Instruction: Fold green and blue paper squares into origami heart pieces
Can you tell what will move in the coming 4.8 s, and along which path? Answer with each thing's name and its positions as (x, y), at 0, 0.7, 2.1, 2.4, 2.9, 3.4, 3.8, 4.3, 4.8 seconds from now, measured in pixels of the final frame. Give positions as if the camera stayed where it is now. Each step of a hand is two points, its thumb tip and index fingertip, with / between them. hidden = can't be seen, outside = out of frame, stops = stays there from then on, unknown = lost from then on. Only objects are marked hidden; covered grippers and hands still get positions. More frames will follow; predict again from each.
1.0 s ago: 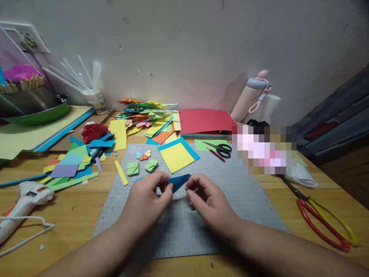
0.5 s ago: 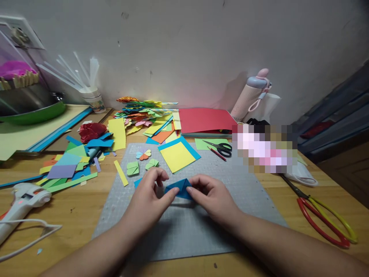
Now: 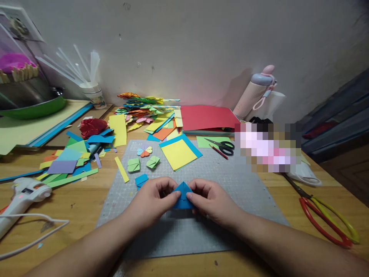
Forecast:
left hand: (182, 192)/(179, 198) (176, 201)/(174, 207) (175, 201)/(172, 205) (174, 197)/(170, 202) (175, 192)/(166, 198) (174, 191)/(167, 196) (173, 190)/(176, 192) (174, 190)/(172, 194) (174, 191)/(173, 194)
right hand: (186, 194)/(188, 198) (186, 200)/(188, 206) (185, 200)/(184, 201) (184, 196)/(185, 200) (185, 192)/(187, 196) (183, 192)/(188, 195) (183, 191)/(188, 194) (185, 215)/(187, 216) (181, 225)/(180, 223)

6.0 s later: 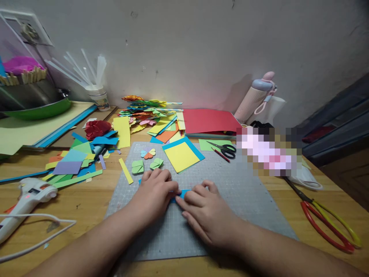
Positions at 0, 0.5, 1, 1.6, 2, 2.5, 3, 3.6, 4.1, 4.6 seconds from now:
blue origami paper: (182, 196) (183, 196) (182, 196) (178, 197) (187, 200) (187, 212) (188, 213) (189, 211) (188, 204) (186, 207)
left hand: (174, 191)/(176, 196) (177, 192)/(177, 194) (177, 192)/(177, 195) (172, 203)/(179, 197) (189, 196)/(187, 200) (188, 198)/(184, 201) (188, 205)/(183, 201) (188, 207)/(180, 209) (190, 197)/(182, 203) (187, 203)/(182, 207)
right hand: (184, 214)/(174, 202) (190, 208)/(183, 205) (194, 202)/(203, 218) (183, 201)/(185, 199) (190, 192)/(193, 204) (188, 208)/(191, 214) (191, 210)/(192, 215) (190, 211)/(190, 216) (191, 203)/(193, 210) (191, 206)/(190, 211)

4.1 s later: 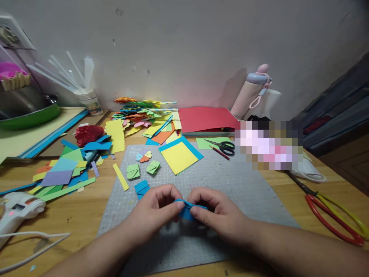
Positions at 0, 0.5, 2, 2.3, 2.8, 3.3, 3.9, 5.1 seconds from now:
blue origami paper: (187, 210) (186, 213) (192, 217) (194, 221) (195, 226) (185, 205) (186, 209) (187, 215)
left hand: (189, 203)/(181, 209) (186, 209)/(181, 214) (190, 211)/(182, 219) (191, 215)/(182, 224) (190, 217)/(183, 222) (181, 199)/(174, 207) (185, 200)/(182, 204) (189, 209)/(184, 212)
right hand: (191, 210)/(193, 216) (191, 212)/(189, 218) (192, 207)/(198, 219) (193, 211)/(200, 220) (191, 215)/(200, 222) (191, 201)/(194, 211) (193, 204)/(193, 210) (191, 210)/(197, 221)

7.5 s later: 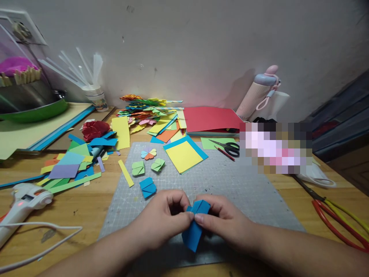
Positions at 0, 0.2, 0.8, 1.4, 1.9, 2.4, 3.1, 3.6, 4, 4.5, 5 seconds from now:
blue origami paper: (195, 225) (200, 220) (202, 220) (207, 204) (206, 211) (206, 212) (206, 213) (203, 215) (204, 216) (207, 215) (207, 215)
left hand: (196, 218)/(187, 218) (197, 212)/(189, 216) (196, 213)/(188, 219) (198, 205)/(195, 207) (199, 209)/(193, 214) (198, 209)/(189, 214) (200, 214)/(190, 225) (196, 217)/(184, 227) (195, 207)/(189, 213) (196, 202)/(194, 206) (201, 209)/(194, 211)
right hand: (195, 218)/(205, 224) (197, 209)/(202, 217) (196, 212)/(206, 218) (198, 200)/(201, 215) (198, 208)/(204, 224) (198, 209)/(207, 222) (197, 215)/(206, 224) (198, 213)/(204, 224) (197, 211)/(200, 219) (198, 212)/(200, 220) (196, 209)/(197, 219)

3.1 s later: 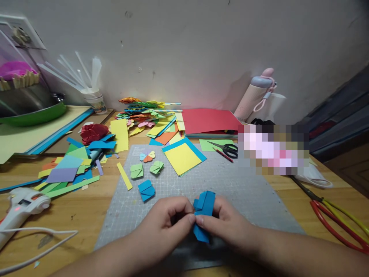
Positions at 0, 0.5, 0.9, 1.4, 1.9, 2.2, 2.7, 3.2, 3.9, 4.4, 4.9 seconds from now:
blue origami paper: (204, 216) (201, 218) (202, 219) (205, 218) (205, 218) (205, 217) (204, 220) (203, 220) (200, 227) (201, 228) (201, 233)
left hand: (198, 217)/(188, 229) (194, 220)/(182, 231) (193, 210)/(187, 217) (194, 205)/(192, 209) (198, 212)/(192, 214) (197, 211)/(191, 215) (198, 216)/(189, 218) (195, 214)/(189, 220) (192, 225)/(184, 226) (193, 224)/(183, 227) (195, 221)/(183, 229)
right hand: (194, 218)/(204, 228) (196, 217)/(202, 228) (195, 214)/(198, 222) (195, 215)/(198, 223) (194, 212)/(195, 222) (195, 213)/(195, 225) (195, 214)/(195, 228) (194, 214)/(201, 224) (193, 224)/(200, 231) (193, 223)/(202, 231) (195, 225)/(205, 232)

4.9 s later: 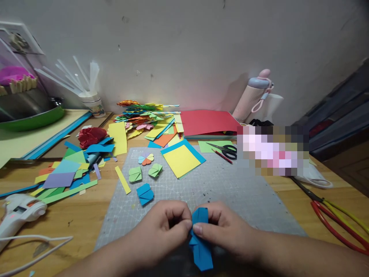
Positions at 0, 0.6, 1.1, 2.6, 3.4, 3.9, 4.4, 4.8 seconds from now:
blue origami paper: (201, 238) (201, 235) (201, 234) (202, 231) (202, 222) (202, 218) (203, 220) (200, 223)
left hand: (194, 226)/(182, 234) (190, 229)/(183, 234) (188, 229)/(183, 233) (197, 214)/(188, 225) (194, 211)/(185, 223) (196, 215)/(188, 227) (194, 224)/(187, 231) (190, 228)/(183, 239)
right hand: (194, 229)/(204, 237) (192, 229)/(205, 234) (191, 230)/(205, 235) (197, 220)/(200, 230) (195, 211)/(202, 222) (191, 220)/(201, 234) (191, 222)/(203, 237) (191, 228)/(204, 237)

